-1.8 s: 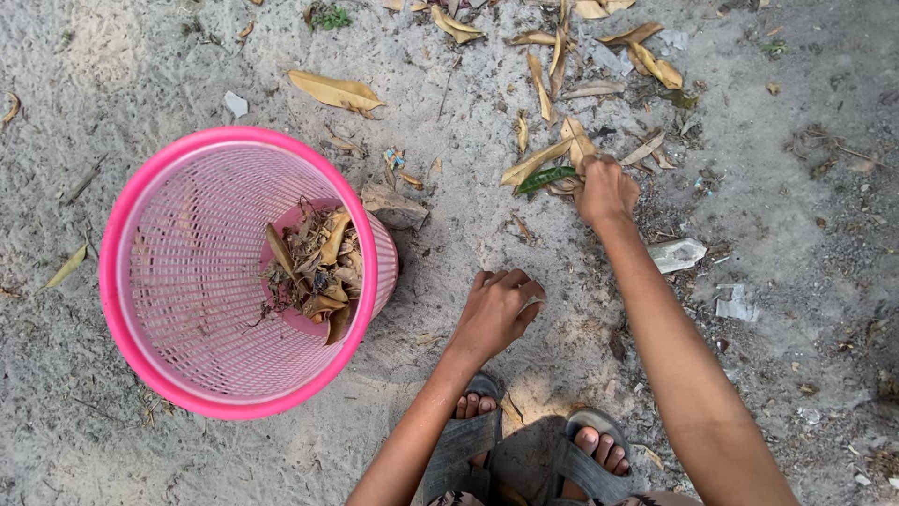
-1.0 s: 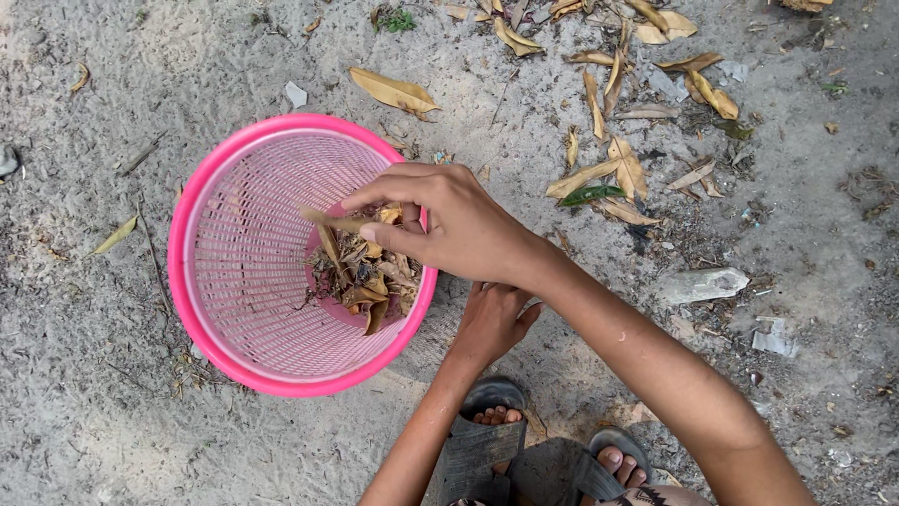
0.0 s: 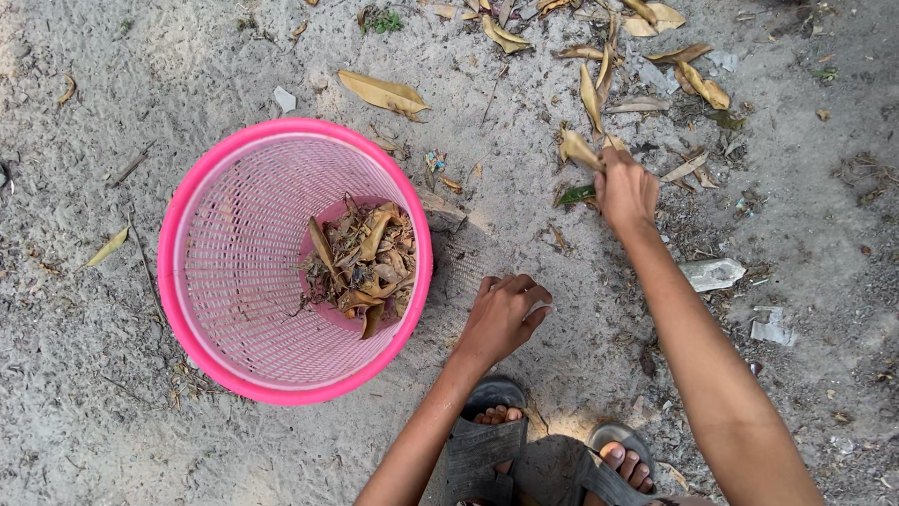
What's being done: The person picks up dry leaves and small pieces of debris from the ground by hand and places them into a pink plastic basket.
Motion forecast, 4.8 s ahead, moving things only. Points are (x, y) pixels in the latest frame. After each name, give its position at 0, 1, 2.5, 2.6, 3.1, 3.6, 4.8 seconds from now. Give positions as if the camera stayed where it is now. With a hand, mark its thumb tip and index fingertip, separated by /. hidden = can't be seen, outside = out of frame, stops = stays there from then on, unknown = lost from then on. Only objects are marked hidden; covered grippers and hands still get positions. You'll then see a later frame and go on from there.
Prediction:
long tan dry leaf: (580, 150) (369, 272) (369, 272) (369, 272) (369, 272) (369, 272) hidden
tan pointed dry leaf: (628, 206) (628, 206) (628, 206) (628, 206) (603, 200) (373, 210) (373, 278)
right hand: (606, 172)/(601, 157) (541, 139)/(532, 130) (472, 173)/(453, 153) (535, 158)/(521, 137) (617, 212)/(619, 202) (411, 229)/(403, 211) (587, 212)/(586, 205)

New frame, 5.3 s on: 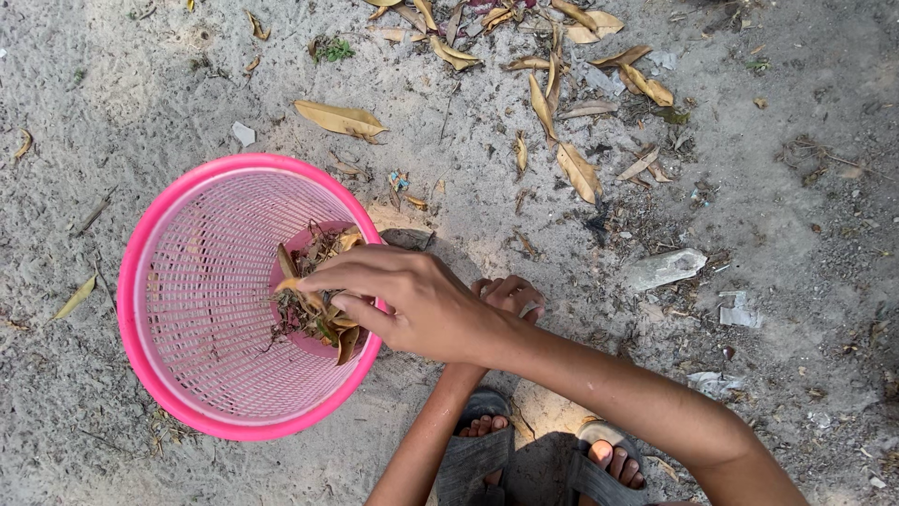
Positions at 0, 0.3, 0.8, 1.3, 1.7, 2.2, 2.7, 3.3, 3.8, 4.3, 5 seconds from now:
broad tan dry leaf: (577, 171) (577, 171) (557, 159) (540, 176) (545, 152) (258, 267) (293, 275) stops
left hand: (536, 312)/(533, 302) (533, 316)/(532, 304) (521, 315)/(522, 304) (531, 315)/(532, 303) (530, 317)/(532, 305) (540, 317)/(536, 293) (545, 313)/(547, 300) (549, 316)/(548, 304) (530, 307)/(533, 276) (534, 256)/(535, 242) (517, 236)/(519, 221)
right hand: (339, 303)/(307, 287) (478, 179)/(467, 163) (569, 194)/(557, 182) (550, 183)/(553, 151) (564, 174)/(566, 170) (334, 288)/(305, 240) (575, 161)/(564, 137) (614, 211)/(606, 201) (402, 237)/(389, 219) (431, 124)/(422, 114) (548, 175)/(531, 158)

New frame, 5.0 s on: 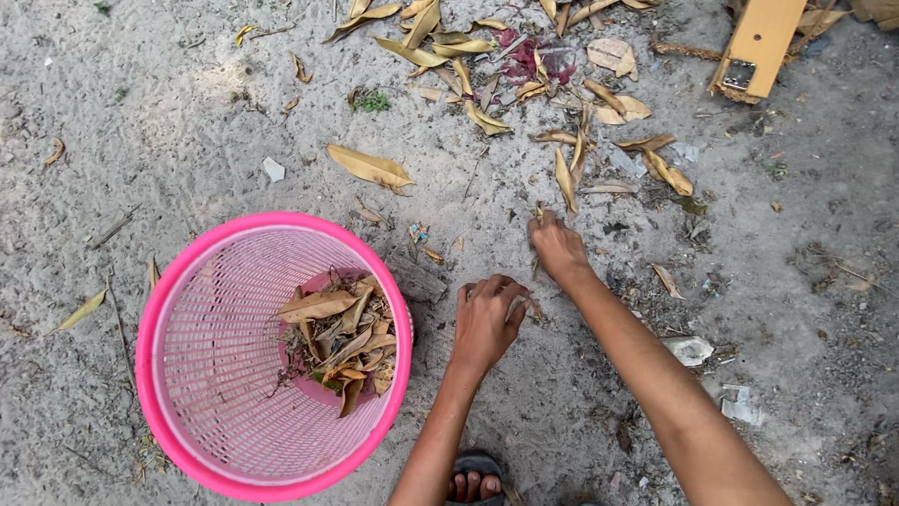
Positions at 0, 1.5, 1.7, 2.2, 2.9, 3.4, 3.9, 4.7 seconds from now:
small beige leaf piece: (667, 281) (667, 281) (667, 281) (615, 300) (242, 451) hidden hidden hidden
slender yellow dry leaf: (565, 180) (565, 180) (565, 180) (565, 180) (565, 180) (565, 180) (565, 180) (504, 186)
left hand: (521, 308)/(524, 294) (518, 349)/(519, 335) (524, 362)/(526, 347) (534, 378)/(537, 368) (504, 347)/(505, 332) (450, 305)/(450, 298) (429, 293)/(430, 289) (506, 278)/(506, 258)
right hand: (553, 243)/(538, 224) (596, 236)/(594, 228) (636, 264)/(637, 251) (616, 296)/(618, 288) (314, 409)/(291, 372) (482, 291)/(479, 272) (486, 258)/(487, 251) (505, 222)/(516, 205)

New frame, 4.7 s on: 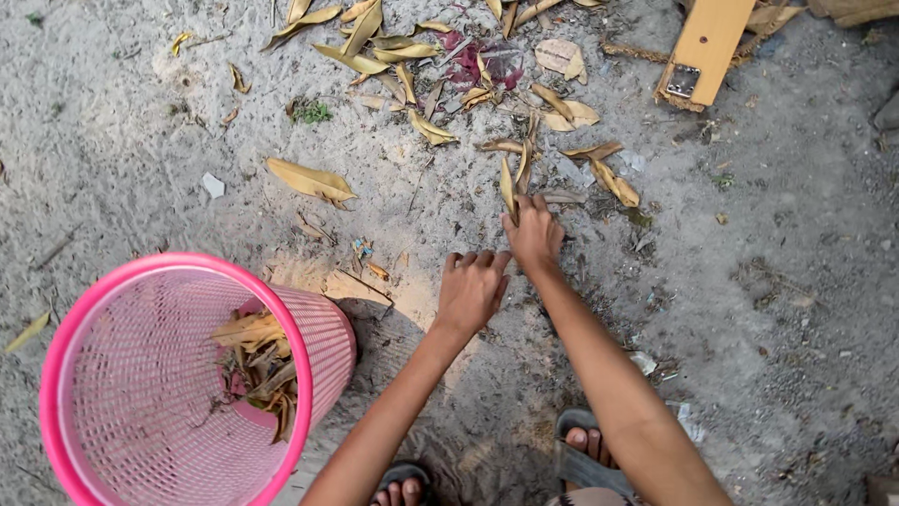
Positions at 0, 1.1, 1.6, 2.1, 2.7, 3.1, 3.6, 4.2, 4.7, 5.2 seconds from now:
pink plastic basket: (191, 385) (191, 385) (191, 385) (191, 385) (306, 306) (256, 245) (238, 140) (138, 169) stops
small orange leaf scrap: (377, 270) hidden (432, 217) hidden hidden hidden (318, 200) stops
small brown curved leaf: (309, 229) (309, 229) (309, 229) (309, 229) (309, 229) (309, 229) (309, 229) (309, 229) (386, 187) (382, 110)
left hand: (503, 280)/(505, 258) (490, 257)/(478, 234) (474, 276)/(465, 264) (477, 278)/(468, 270) (491, 268)/(472, 245) (480, 265)/(473, 250) (472, 264)/(462, 251) (455, 271)/(444, 260) (429, 276)/(420, 266) (435, 271)/(425, 261)
right hand: (508, 216)/(520, 198) (340, 197)/(327, 193) (435, 224)/(437, 210) (405, 186)/(410, 178) (369, 262)/(364, 214) (348, 221)/(341, 215) (314, 160)/(320, 162) (393, 187)/(388, 179) (396, 204)/(404, 193) (403, 128)/(407, 131)

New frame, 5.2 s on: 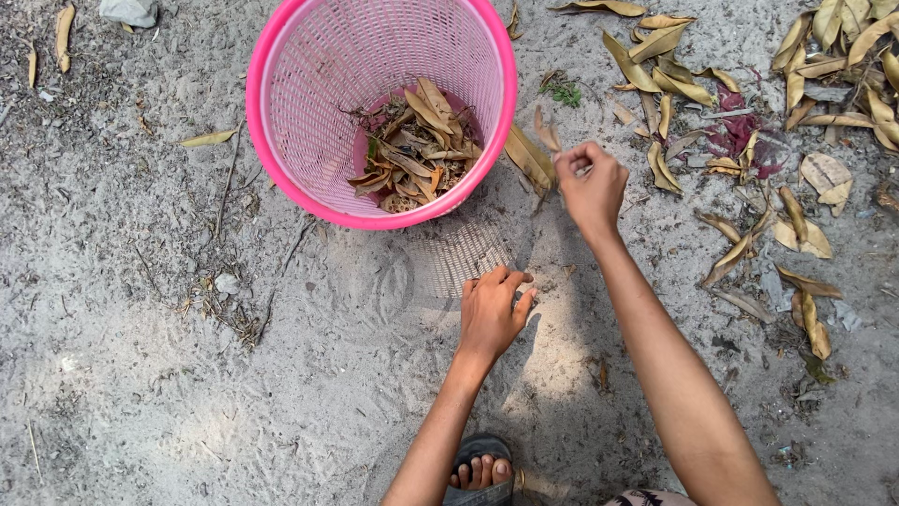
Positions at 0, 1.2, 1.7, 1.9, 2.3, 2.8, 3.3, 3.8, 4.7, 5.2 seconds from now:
large yellow dry leaf: (530, 159) (530, 159) (530, 159) (530, 159) (530, 159) (530, 159) (530, 159) (557, 151) (622, 28) (442, 125)
left hand: (534, 294)/(527, 280) (585, 322)/(586, 310) (569, 287)/(575, 280) (540, 292)/(573, 278) (566, 282)/(575, 273) (547, 261)/(549, 254) (498, 271)/(493, 270) (548, 268)/(546, 258) (573, 261)/(570, 253) (585, 253)/(583, 240)
right hand: (563, 155)/(565, 158) (640, 326)/(647, 320) (644, 299)/(647, 295) (600, 284)/(619, 287) (585, 292)/(604, 295) (505, 108)/(520, 106) (559, 117)/(568, 118) (563, 181)/(572, 161) (610, 79)/(618, 86) (464, 126)/(474, 98)

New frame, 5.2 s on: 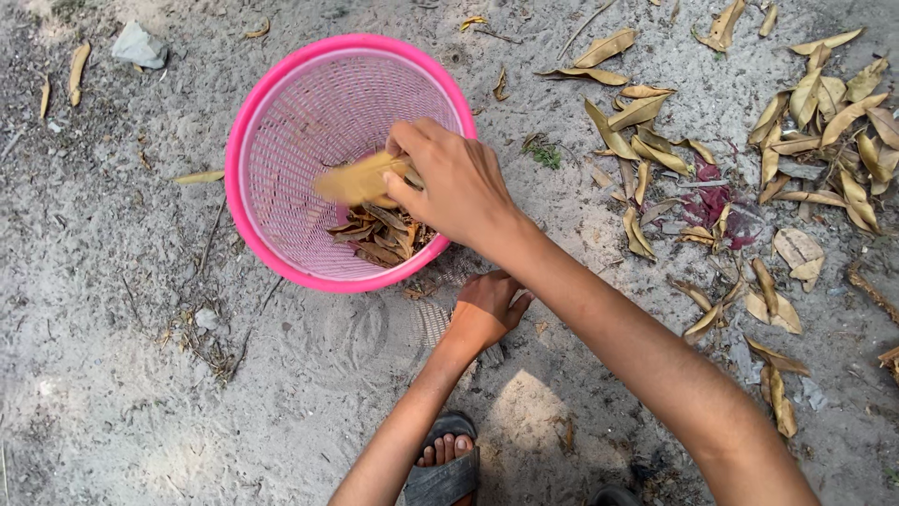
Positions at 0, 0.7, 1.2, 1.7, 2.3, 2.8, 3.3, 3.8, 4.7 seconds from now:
large yellow dry leaf: (360, 179) (440, 222) stops
curled yellowish dry leaf: (636, 235) (636, 235) (624, 222) (594, 137) hidden hidden hidden hidden hidden
narrow twisted brown leaf: (705, 320) (705, 320) (705, 320) (705, 320) (705, 320) (678, 309) (661, 301) (639, 273) (484, 146)
left hand: (529, 298)/(530, 284) (594, 305)/(583, 300) (571, 310)/(576, 300) (567, 298)/(570, 285) (565, 293)/(570, 265) (626, 308)/(634, 296) (615, 317)/(619, 309) (608, 257)/(600, 234) (583, 248)/(594, 239)
right hand: (391, 176)/(402, 150) (686, 236)/(682, 227) (603, 263)/(600, 252) (563, 186)/(566, 185) (512, 196)/(516, 179) (665, 286)/(678, 270) (644, 300)/(662, 306) (626, 265)/(632, 265) (446, 161)/(455, 122)

